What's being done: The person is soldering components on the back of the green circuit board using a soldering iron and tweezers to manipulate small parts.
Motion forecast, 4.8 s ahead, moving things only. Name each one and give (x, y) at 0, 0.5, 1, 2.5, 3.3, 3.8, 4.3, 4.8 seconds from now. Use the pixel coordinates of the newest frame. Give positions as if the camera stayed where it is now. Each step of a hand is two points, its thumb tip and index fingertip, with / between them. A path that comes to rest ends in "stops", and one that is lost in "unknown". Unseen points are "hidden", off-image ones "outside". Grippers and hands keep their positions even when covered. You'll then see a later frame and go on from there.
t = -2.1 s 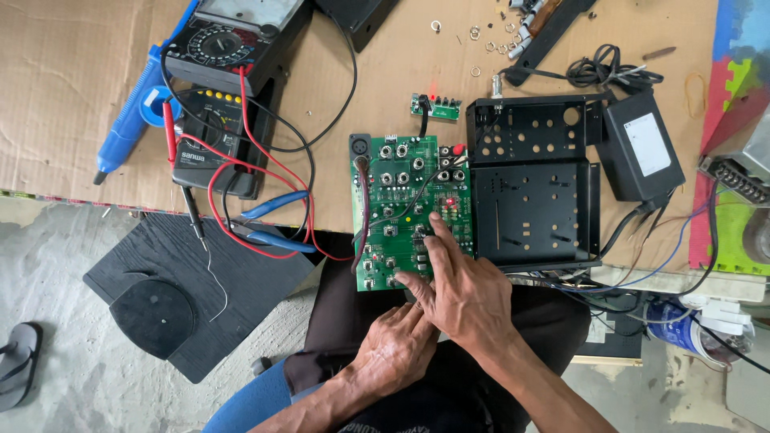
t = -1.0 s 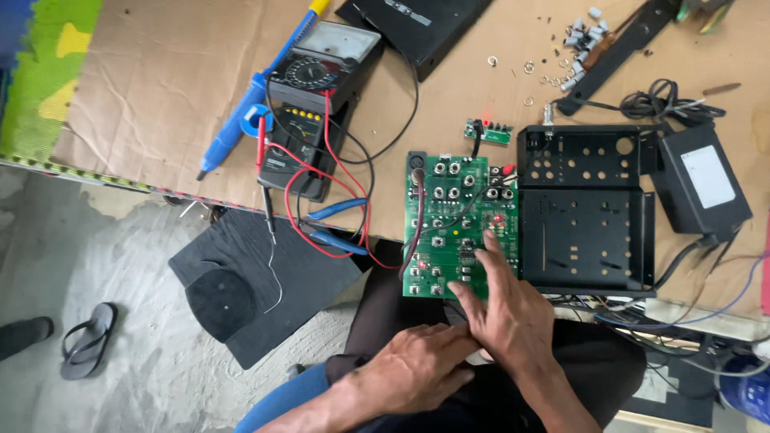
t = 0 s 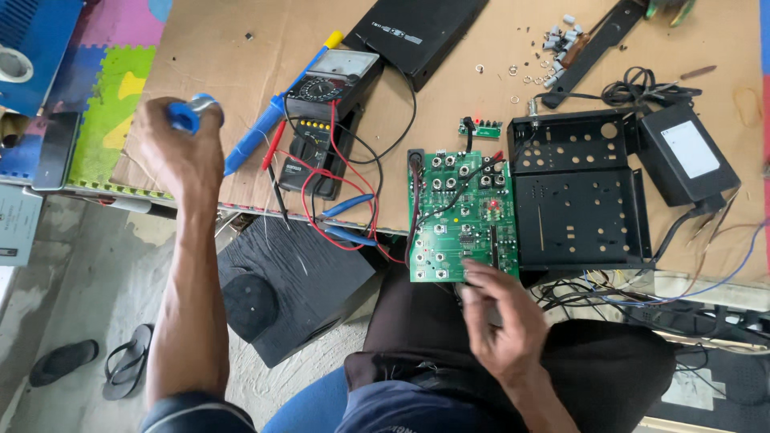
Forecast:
blue solder wire spool: (192, 115) (98, 179) hidden (244, 215) (202, 179) (183, 158) (215, 116) (175, 175)
blue-handled cutting pliers: (344, 221) (344, 221) (344, 221) (299, 215) (240, 157) (225, 147) (237, 120) (237, 120)
black digital multimeter: (314, 154) (314, 154) (314, 154) (314, 154) (303, 130) (299, 130) (286, 131) (286, 131)
blue desoldering pump: (272, 114) (272, 114) (272, 114) (272, 114) (264, 100) (267, 88) (263, 78) (263, 78)
red test probe with lead: (273, 144) (252, 180) hidden (274, 153) (297, 141) (312, 139) (309, 118) (309, 118)
black test probe with lead: (280, 200) hidden hidden (266, 187) (235, 150) (214, 144) (245, 164) (280, 186)
left hand: (208, 107)/(185, 110) (106, 156)/(99, 188) (29, 178)/(10, 202) (229, 211)/(235, 203) (190, 179)/(191, 169) (168, 151)/(177, 145) (197, 103)/(207, 105) (163, 159)/(171, 160)
right hand: (467, 291)/(468, 278) (176, 238)/(168, 210) (244, 184)/(234, 182) (325, 224)/(328, 216) (252, 164)/(253, 149) (240, 166)/(240, 144) (299, 204)/(288, 182) (329, 254)/(316, 245)

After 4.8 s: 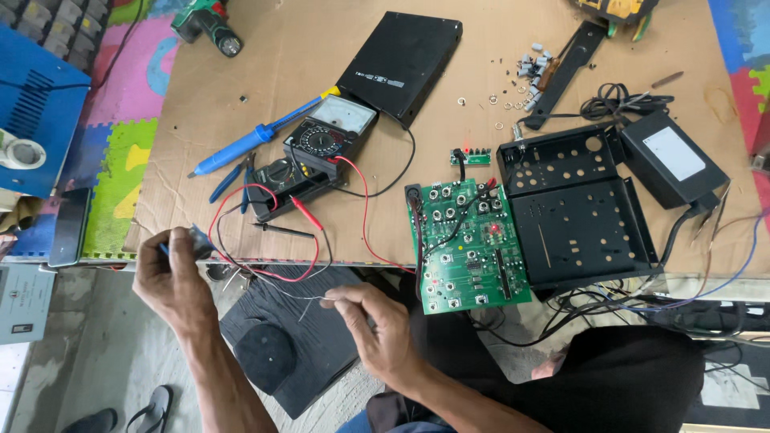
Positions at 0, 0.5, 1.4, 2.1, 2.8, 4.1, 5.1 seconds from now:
blue solder wire spool: (189, 245) (419, 338) (482, 352) (502, 380) (476, 395) (321, 331) (316, 342)
red test probe with lead: (307, 213) (307, 213) (303, 261) stops
left hand: (177, 232)/(184, 232) (413, 330)/(420, 321) (315, 261)/(330, 270) (244, 170)/(207, 140) (497, 418)/(498, 367) (330, 340)/(321, 326) (423, 312)/(426, 320)
right hand: (341, 304)/(328, 296) (419, 356)/(411, 330) (479, 312)/(466, 317) (503, 337)/(482, 344) (488, 349)/(462, 343) (497, 367)/(494, 367) (529, 313)/(530, 297)

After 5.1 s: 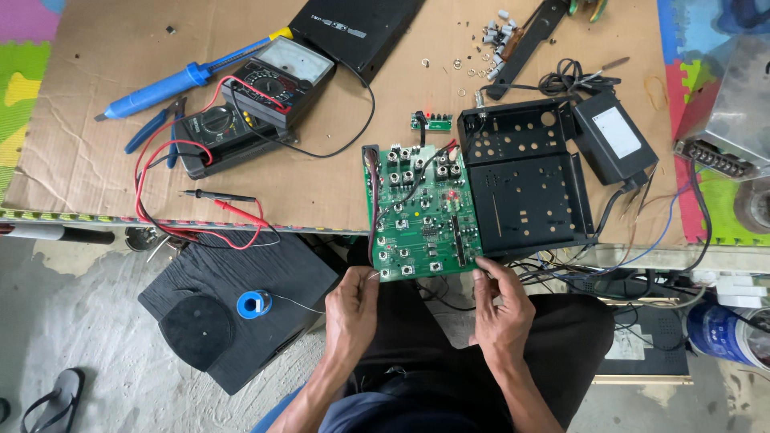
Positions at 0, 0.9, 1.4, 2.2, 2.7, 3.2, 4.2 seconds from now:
large green circuit board: (422, 212) (434, 174) (437, 149) (430, 142) (428, 135) stops
left hand: (373, 276)/(376, 285) (358, 193)/(368, 221) (325, 170)/(350, 180) (282, 290)/(280, 279) (322, 192)/(318, 190) (266, 197)/(276, 172) (466, 223)/(481, 214)
right hand: (477, 277)/(479, 262) (517, 187)/(509, 183) (522, 127)/(513, 122) (517, 117)/(511, 108) (516, 103)/(512, 92) stops

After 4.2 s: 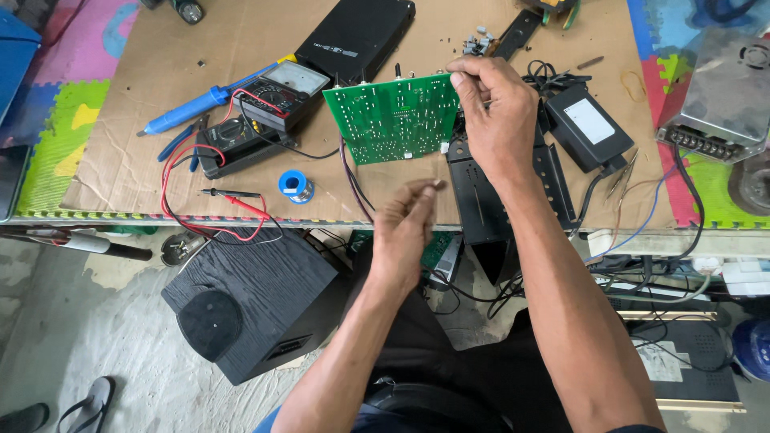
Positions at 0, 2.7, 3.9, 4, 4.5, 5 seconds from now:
large green circuit board: (393, 118) (403, 108) stops
orange-handled soldering iron: hidden (762, 261) (483, 187) (479, 182) (471, 177) (472, 174)
left hand: (430, 193)/(443, 185) (402, 135)/(398, 149) (414, 126)/(413, 148) (408, 121)/(412, 150) stops
right hand: (456, 74)/(449, 70) (757, 268)/(760, 273) (487, 198)/(497, 180) (482, 195)/(491, 176) (476, 190)/(484, 170) (476, 188)/(482, 169)

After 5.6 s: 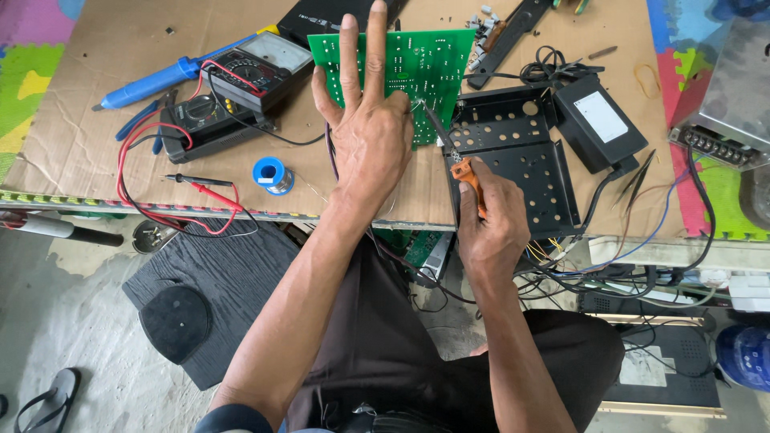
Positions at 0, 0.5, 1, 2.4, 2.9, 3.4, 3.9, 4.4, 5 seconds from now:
right hand: (467, 184)/(476, 163) (465, 185)/(476, 164) (473, 187)/(494, 162) (475, 176)/(476, 157) stops

